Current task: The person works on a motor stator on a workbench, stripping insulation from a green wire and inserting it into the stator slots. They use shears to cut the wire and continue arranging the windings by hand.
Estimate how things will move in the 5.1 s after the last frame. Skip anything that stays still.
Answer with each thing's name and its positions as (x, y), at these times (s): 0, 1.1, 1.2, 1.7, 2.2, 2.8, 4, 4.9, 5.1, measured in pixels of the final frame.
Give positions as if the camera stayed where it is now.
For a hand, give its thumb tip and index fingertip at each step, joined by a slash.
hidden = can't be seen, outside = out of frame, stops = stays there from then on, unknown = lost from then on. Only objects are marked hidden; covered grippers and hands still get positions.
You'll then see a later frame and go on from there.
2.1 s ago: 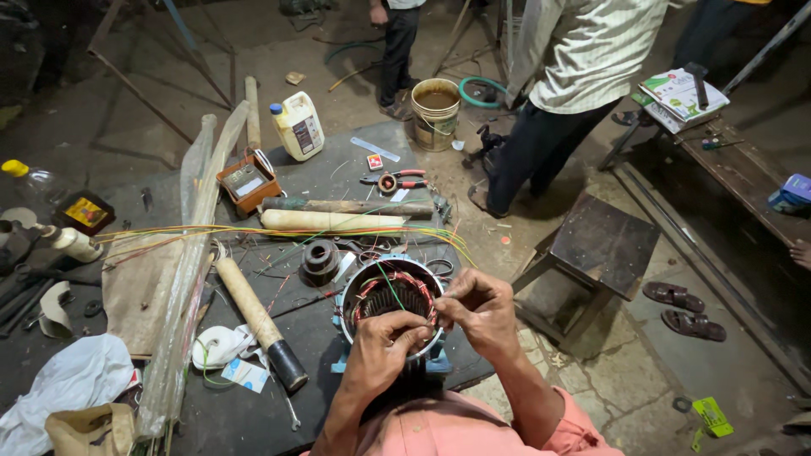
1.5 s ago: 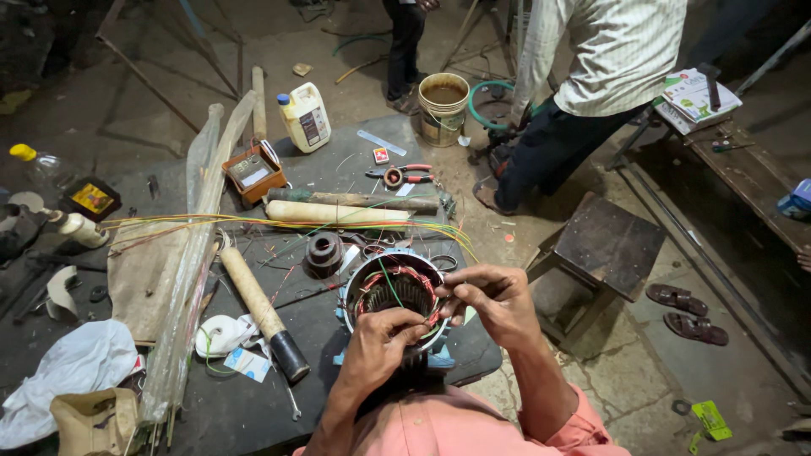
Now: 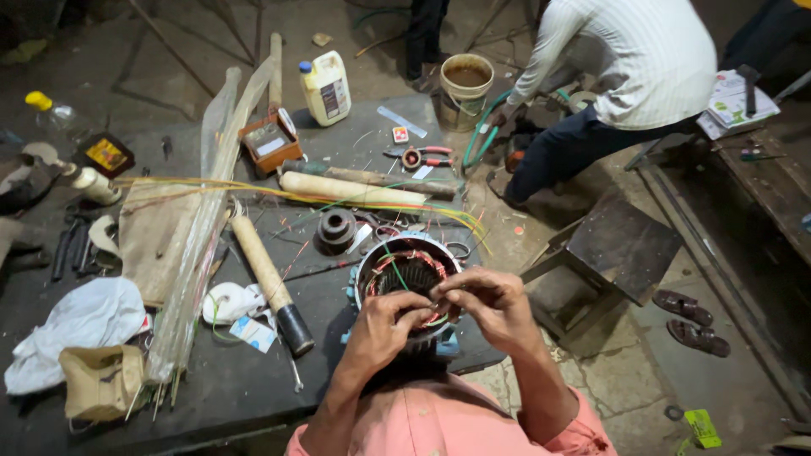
green insulated wire: (398, 271) (448, 233) (453, 229) (455, 243) (453, 244) (447, 247) (416, 263) (550, 263) (571, 207)
left hand: (425, 313)/(429, 305) (438, 292)/(435, 273) (457, 296)/(452, 280) (448, 297)/(448, 286) (454, 293)/(452, 290) (459, 296)/(458, 291) (412, 312)/(414, 303) (544, 318)/(539, 305) (533, 304)/(523, 293)
right hand: (454, 293)/(449, 288) (447, 302)/(441, 296) (449, 302)/(449, 297) (452, 305)/(454, 298) (437, 322)/(442, 312) (444, 322)/(445, 317) (431, 339)/(417, 324) (536, 277)/(513, 294) (560, 221)/(541, 219)

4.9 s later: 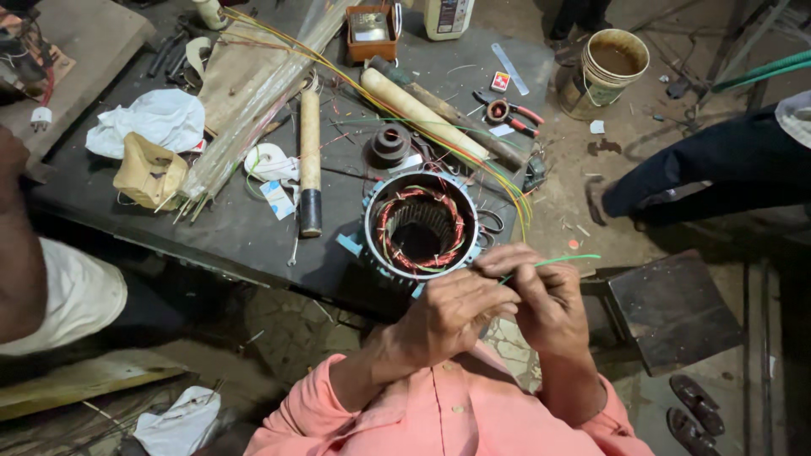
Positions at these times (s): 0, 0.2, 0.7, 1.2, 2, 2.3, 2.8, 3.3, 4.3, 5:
green insulated wire: (547, 262) (612, 223) (459, 206) (497, 228) (567, 270) (627, 257) (605, 251) (646, 281) (523, 271) (525, 247)
thin brown binding thread: hidden hidden hidden hidden (513, 250) (550, 241) (558, 239) (573, 247) (492, 228) (481, 226)
left hand: (512, 313)/(514, 298) (512, 296)/(508, 281) (452, 213)/(466, 193) (463, 223)/(470, 215) (523, 258)/(525, 245) (526, 252)/(524, 239) (536, 262)/(530, 256) (540, 250)/(534, 242) (487, 230)/(492, 226) (484, 237)/(481, 206)
right hand: (524, 269)/(493, 274) (591, 231)/(572, 219) (465, 224)/(470, 209) (522, 262)/(523, 248) (541, 262)/(548, 252) (585, 252)/(578, 247) (609, 263)/(587, 242) (673, 276)/(641, 246) (502, 245)/(506, 225) (485, 246)/(493, 229)

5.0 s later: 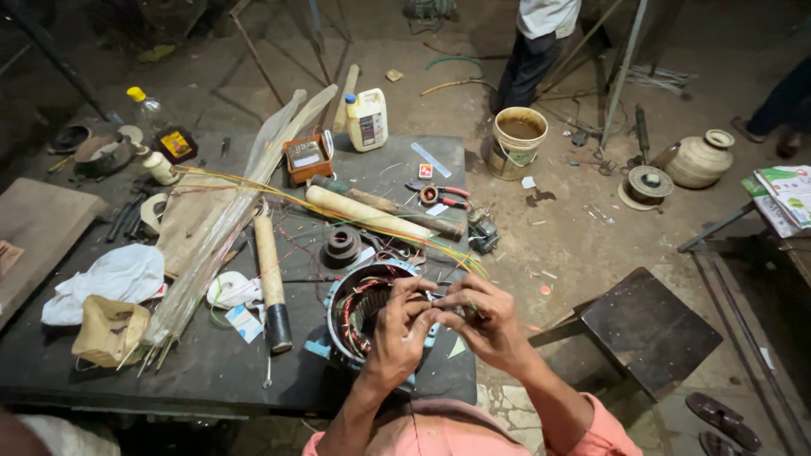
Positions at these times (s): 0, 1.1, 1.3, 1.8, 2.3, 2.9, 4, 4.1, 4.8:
green insulated wire: (471, 310) (484, 315) (507, 325) (668, 296) (624, 304) (668, 256) (701, 281) (701, 279) (699, 288)
thin brown binding thread: (431, 301) (442, 307) (457, 321) (487, 311) (491, 265) (533, 260) (552, 266) stops
left hand: (437, 311)/(427, 285) (441, 313)/(434, 290) (441, 319)/(442, 299) (460, 319)/(467, 310) (468, 281)/(473, 273) (505, 272)/(511, 262) (525, 277)/(531, 264) stops
right hand: (439, 319)/(441, 301) (439, 320)/(443, 311) (467, 327)/(478, 319) (628, 299)/(600, 290) (576, 303)/(568, 287) (591, 260)/(606, 242) (614, 276)/(630, 262) (611, 274)/(630, 259) (610, 277)/(628, 265)

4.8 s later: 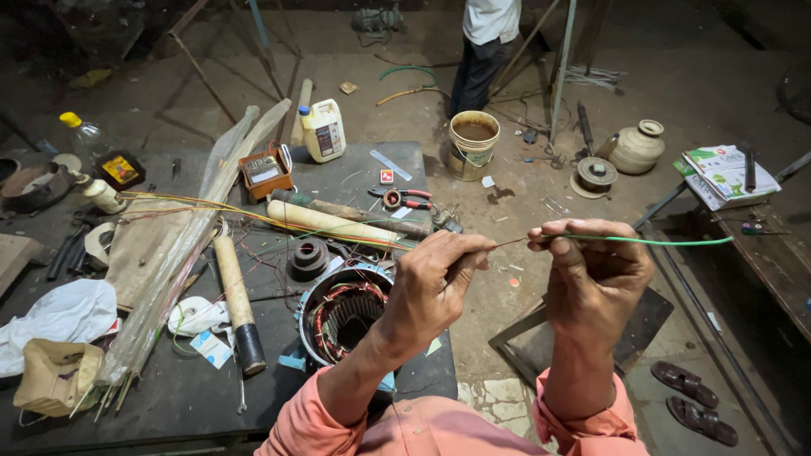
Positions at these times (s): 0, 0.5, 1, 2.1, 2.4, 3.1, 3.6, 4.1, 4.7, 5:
green insulated wire: (636, 241) (631, 238) (634, 238) (619, 233) (623, 241) (603, 245) (502, 215) (484, 215) (491, 219) (494, 221)
thin brown binding thread: (507, 242) (504, 242) (505, 240) (502, 239) (503, 246) (493, 245) (447, 245) (438, 245) (436, 249) (437, 252)
left hand: (482, 257)/(488, 242) (480, 256)/(485, 243) (479, 256)/(484, 240) (480, 252)/(484, 240) (479, 262)/(483, 248) (481, 259)/(485, 244) (439, 257)/(439, 247) (431, 260)/(430, 248) stops
right hand: (561, 243)/(575, 229) (550, 240)/(563, 228) (554, 240)/(569, 224) (539, 239)/(553, 225) (548, 244)/(562, 229) (515, 247)/(529, 233) (473, 240)/(475, 222) (460, 241)/(458, 222) (456, 247)/(460, 230) (452, 251)/(456, 234)

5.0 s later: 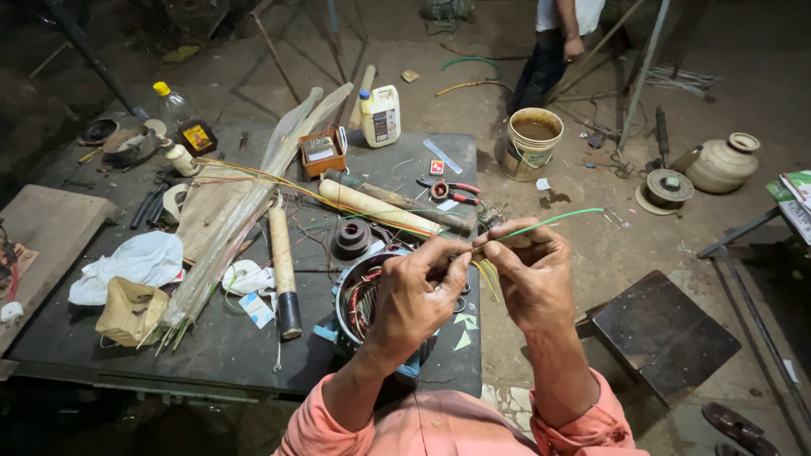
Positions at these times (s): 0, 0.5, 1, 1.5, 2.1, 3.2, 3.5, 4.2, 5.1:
green insulated wire: (540, 223) (542, 233) (539, 243) (545, 231) (548, 234) (529, 229) (531, 254) (512, 248) (507, 233)
thin brown binding thread: (474, 248) (474, 250) (464, 254) (469, 265) (467, 272) (460, 272) (464, 270) (453, 272) (445, 263)
left hand: (466, 258)/(466, 247) (468, 259)/(467, 252) (466, 262)/(462, 257) (460, 279)/(463, 268) (455, 282)/(454, 278) (456, 280)/(456, 278) (453, 279)/(453, 276) (443, 279)/(442, 276) (434, 274)/(437, 268)
right hand: (491, 249)/(497, 232) (489, 251)/(497, 238) (480, 258)/(487, 244) (481, 259)/(488, 261) (481, 258)/(487, 261) (463, 254)/(482, 266) (495, 261)/(493, 254) (476, 257)/(476, 255) (482, 253)/(474, 242)

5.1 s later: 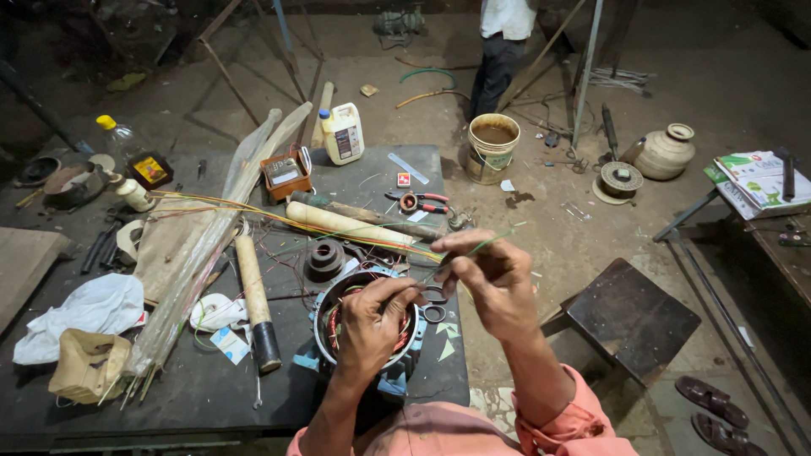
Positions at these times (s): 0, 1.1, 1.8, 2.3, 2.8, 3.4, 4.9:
green insulated wire: (482, 244) (486, 249) (474, 285) (448, 312) (425, 310) (429, 295) (419, 318)
thin brown binding thread: (424, 279) (428, 280) (419, 300) (404, 317) (381, 311) (376, 312) (372, 449)
left hand: (415, 289)/(417, 283) (418, 292)/(420, 290) (410, 309)/(415, 298) (391, 317)/(402, 310) (373, 324)/(390, 291) (371, 329)/(382, 281) (519, 455)/(533, 439)
right hand: (460, 265)/(452, 256) (458, 255)/(466, 263) (440, 291)/(438, 285) (426, 313)/(422, 304) (393, 320)/(395, 310) (395, 316)/(402, 316) (403, 312)/(406, 308)

